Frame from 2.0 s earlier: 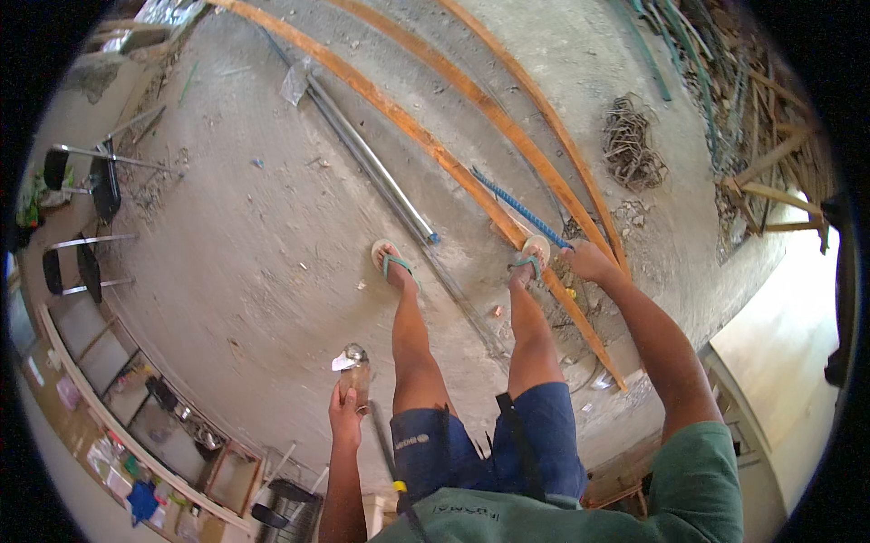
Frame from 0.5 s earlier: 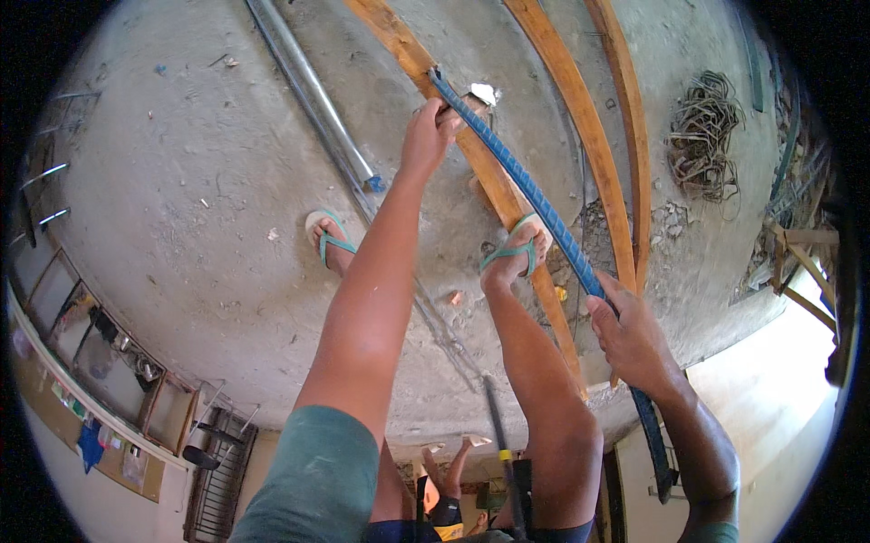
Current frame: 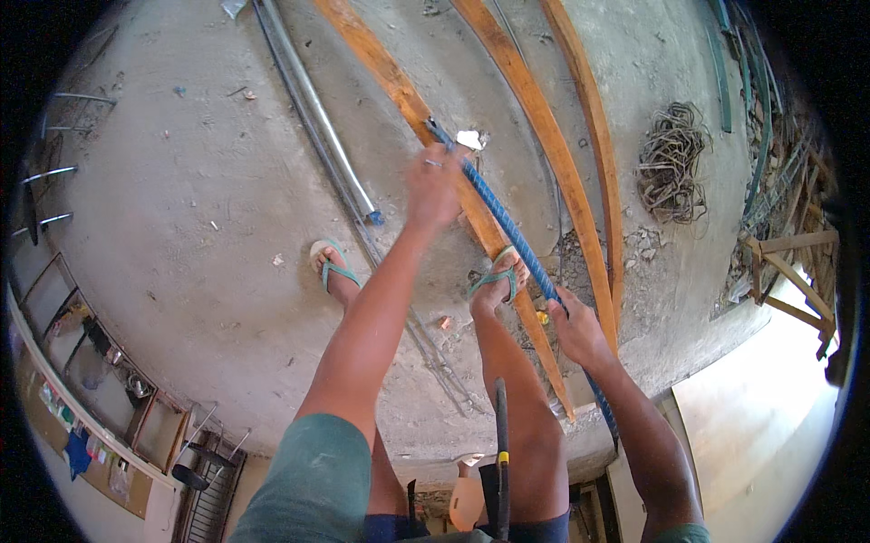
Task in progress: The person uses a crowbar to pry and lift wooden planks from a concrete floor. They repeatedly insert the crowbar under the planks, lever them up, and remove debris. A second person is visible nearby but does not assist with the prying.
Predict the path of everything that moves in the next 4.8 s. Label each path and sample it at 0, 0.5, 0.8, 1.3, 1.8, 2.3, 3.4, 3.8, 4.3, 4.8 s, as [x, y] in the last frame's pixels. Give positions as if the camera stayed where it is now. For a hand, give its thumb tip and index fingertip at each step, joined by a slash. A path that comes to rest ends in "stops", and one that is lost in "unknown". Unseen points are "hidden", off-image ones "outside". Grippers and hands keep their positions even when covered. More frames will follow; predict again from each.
blue rebar crowbar: [533, 266] [507, 251] [518, 272] [570, 267] [578, 264] [555, 285] [536, 282] [531, 283] [483, 248] [483, 247]
small wooden block with white and metal tip: [459, 147] [459, 147] [459, 147] [459, 147] [486, 169] [518, 164] [447, 168] [440, 152] [448, 151] [448, 151]
left hand: [461, 181]/[459, 157] [529, 288]/[525, 282] [528, 288]/[535, 280] [462, 196]/[431, 175] [504, 194]/[499, 170] [498, 189]/[505, 176] [434, 191]/[427, 179] [429, 166]/[420, 157] [488, 279]/[484, 277] [484, 279]/[500, 268]
right hand: [556, 302]/[558, 289] [549, 318]/[547, 308] [546, 321]/[544, 302] [579, 284]/[576, 271] [587, 281]/[584, 264] [565, 305]/[565, 282] [549, 321]/[550, 290] [547, 326]/[552, 295] [501, 335]/[517, 309] [499, 316]/[514, 322]

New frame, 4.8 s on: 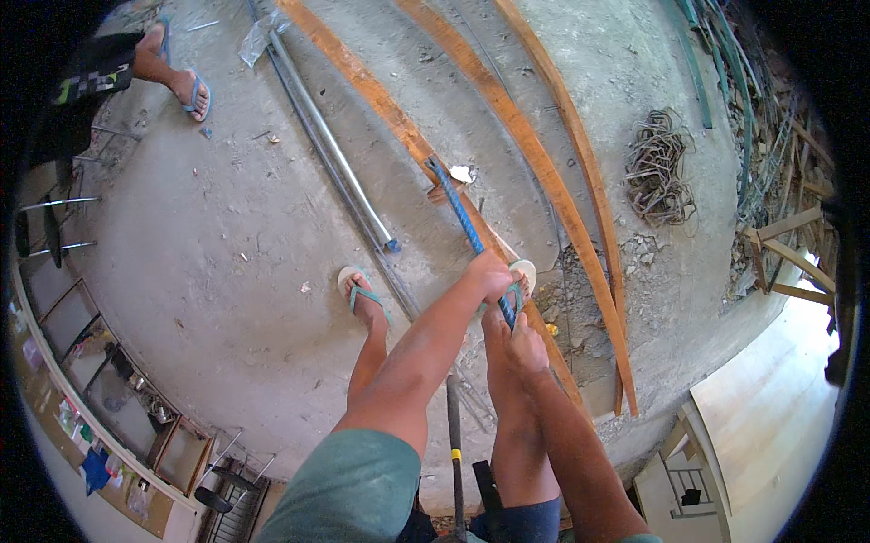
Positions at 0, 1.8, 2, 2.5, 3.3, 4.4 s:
blue rebar crowbar: [487, 265] [496, 280] [489, 280] [491, 285] [497, 280] [501, 270]
left hand: [490, 293]/[504, 282] [486, 291]/[485, 288] [482, 293]/[480, 289] [502, 314]/[499, 309] [509, 306]/[506, 302] [515, 295]/[515, 283]
right hand: [504, 324]/[519, 328] [546, 396]/[558, 398] [540, 402]/[545, 408] [544, 395]/[550, 402] [558, 382]/[563, 387] [565, 365]/[568, 370]

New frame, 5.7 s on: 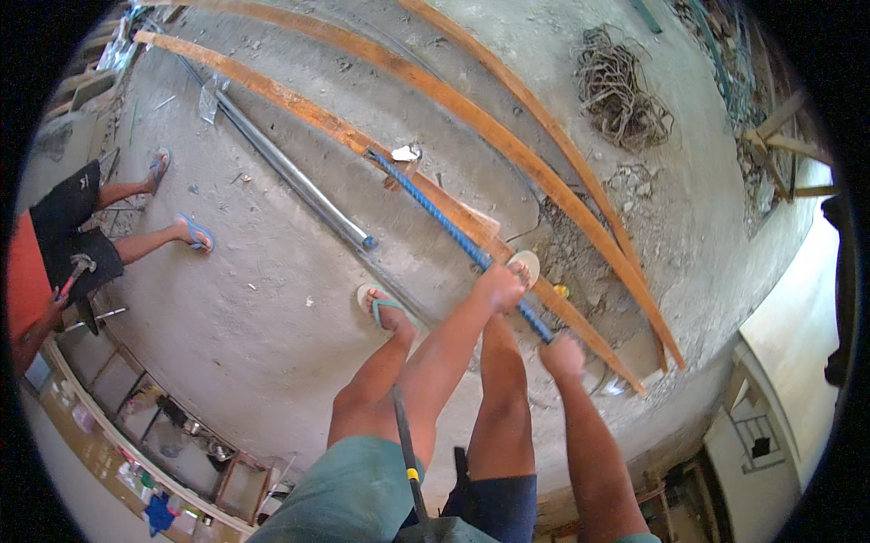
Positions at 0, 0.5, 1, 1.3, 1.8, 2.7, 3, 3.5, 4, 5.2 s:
blue rebar crowbar: [470, 250] [481, 245] [465, 247] [454, 245] [523, 261] [552, 298] [546, 198] [506, 141] [512, 152] [519, 131]
small wooden block with white and metal tip: [401, 166] [401, 166] [401, 166] [401, 166] [401, 166] [314, 344] [311, 321] [316, 349] [317, 310] [445, 103]
left hand: [511, 293]/[507, 294] [525, 279]/[521, 279] [514, 289]/[509, 291] [505, 288]/[504, 290] [489, 251]/[478, 240] [317, 358]/[313, 357] [313, 335]/[307, 332] [317, 363]/[312, 358] [317, 331]/[311, 323] [443, 111]/[433, 109]
right hand: [548, 341]/[556, 346] [565, 322]/[572, 328] [549, 320]/[553, 325] [530, 325]/[537, 327] [576, 367]/[581, 372] [589, 378]/[597, 376] [584, 262]/[598, 252] [561, 195]/[559, 201] [551, 195]/[559, 194] [635, 205]/[630, 184]

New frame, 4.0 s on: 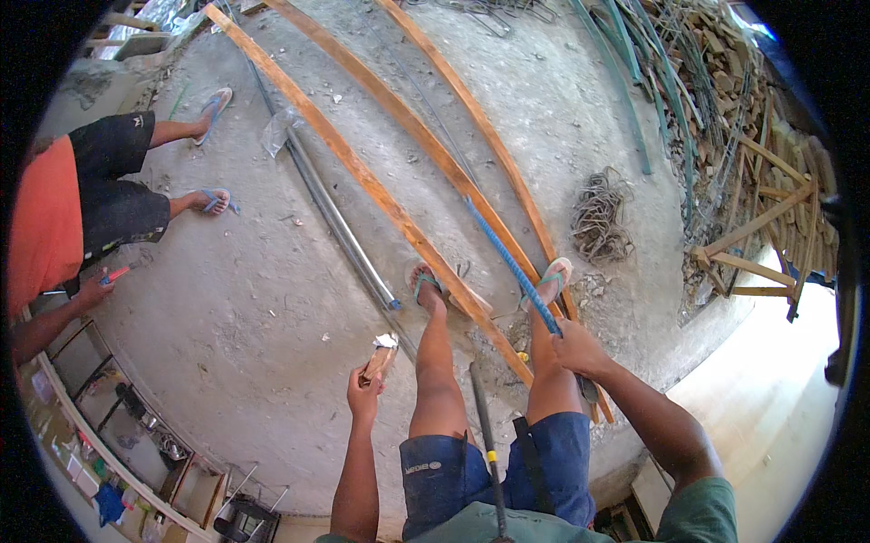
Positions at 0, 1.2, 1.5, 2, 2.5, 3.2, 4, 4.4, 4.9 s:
blue rebar crowbar: [541, 310] [538, 278] [540, 283] [533, 278] [535, 282] [528, 284] [511, 288] [542, 317] [550, 333]
small wooden block with white and metal tip: [379, 360] [475, 208] [483, 207] [483, 207] [483, 207] [483, 207] [483, 207] [481, 212] [455, 219]
left hand: [378, 375]/[368, 367] [473, 217]/[465, 211] [510, 257]/[516, 238] [553, 305]/[551, 300] [541, 308]/[539, 305] [539, 313]/[538, 311] [546, 327]/[541, 328] [474, 229]/[456, 213] [444, 226]/[425, 219]
right hand: [555, 337]/[557, 333] [588, 344]/[589, 328] [588, 340]/[586, 336] [576, 344]/[585, 346] [572, 354]/[577, 361] [564, 349]/[572, 355] [546, 337]/[547, 335] [566, 362]/[568, 364] [553, 357]/[551, 363]

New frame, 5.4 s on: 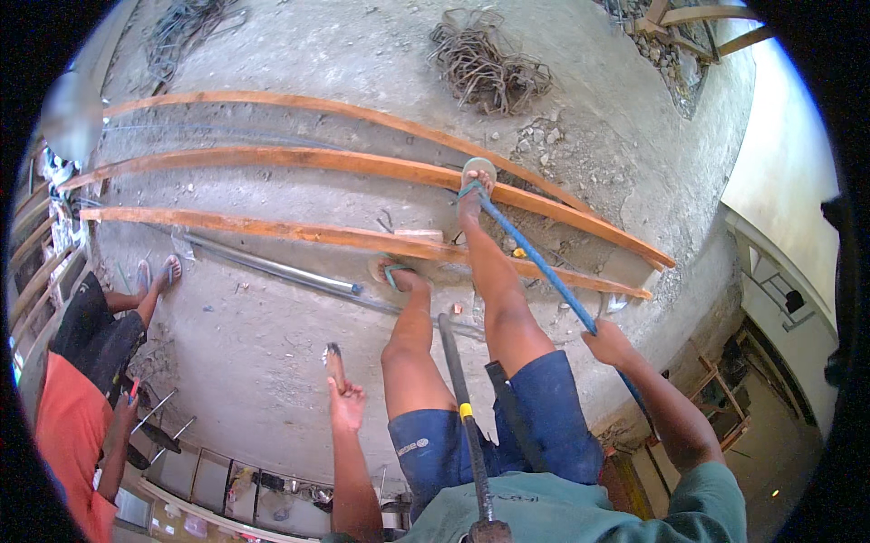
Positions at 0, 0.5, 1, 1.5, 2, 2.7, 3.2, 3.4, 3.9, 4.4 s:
blue rebar crowbar: [568, 299] [493, 257] [437, 241] [296, 331] [341, 360] [336, 336] [345, 335] stops
small wooden block with white and metal tip: [336, 368] [319, 385] [280, 384] [233, 304] [295, 307] [330, 306] stops
long wooden plank: [347, 162] [347, 162] [347, 162] [347, 162] [363, 152] [378, 178] [322, 173] [296, 174] [311, 182] [319, 179]
left hand: [326, 379]/[346, 379] [335, 389]/[351, 379] [303, 387]/[324, 375] [256, 315]/[280, 304] [289, 327]/[310, 328] [310, 332]/[331, 328] [335, 338]/[353, 338] stops
right hand: [584, 335]/[595, 337] [536, 307]/[544, 310] [447, 275]/[466, 287] [303, 358]/[321, 334] [453, 186]/[458, 180] [465, 197]/[465, 192] [474, 209]/[472, 197] [469, 218]/[466, 203] [464, 219]/[463, 204] [461, 218]/[447, 199]

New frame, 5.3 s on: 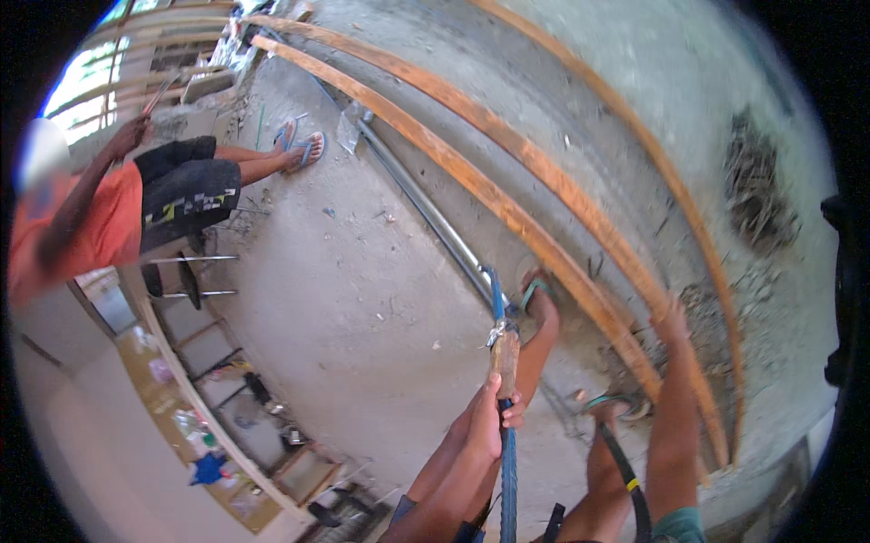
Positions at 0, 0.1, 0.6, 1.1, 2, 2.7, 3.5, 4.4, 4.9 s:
blue rebar crowbar: [507, 414] [512, 413] [455, 244] outside outside [261, 3] [313, 34] [398, 79] [379, 63]
small wooden block with white and metal tip: [504, 357] [506, 346] [495, 195] [306, 289] [232, 148] [333, 58] [327, 36] stops
long wooden plank: [533, 160] [499, 132] [410, 80] stops
left hand: [493, 377]/[511, 389] [496, 362]/[512, 380] [482, 221]/[503, 229] [298, 285]/[330, 300] [211, 149]/[230, 158] [321, 62]/[320, 63] [315, 32]/[322, 22] [420, 83]/[422, 89] [390, 59]/[394, 55]
right hand: [652, 321]/[668, 292] [652, 318]/[665, 303] [517, 372]/[535, 374] outside/[726, 14] outside [252, 6]/[267, 4] [298, 35]/[320, 29] [413, 89]/[433, 93] [403, 80]/[421, 88]

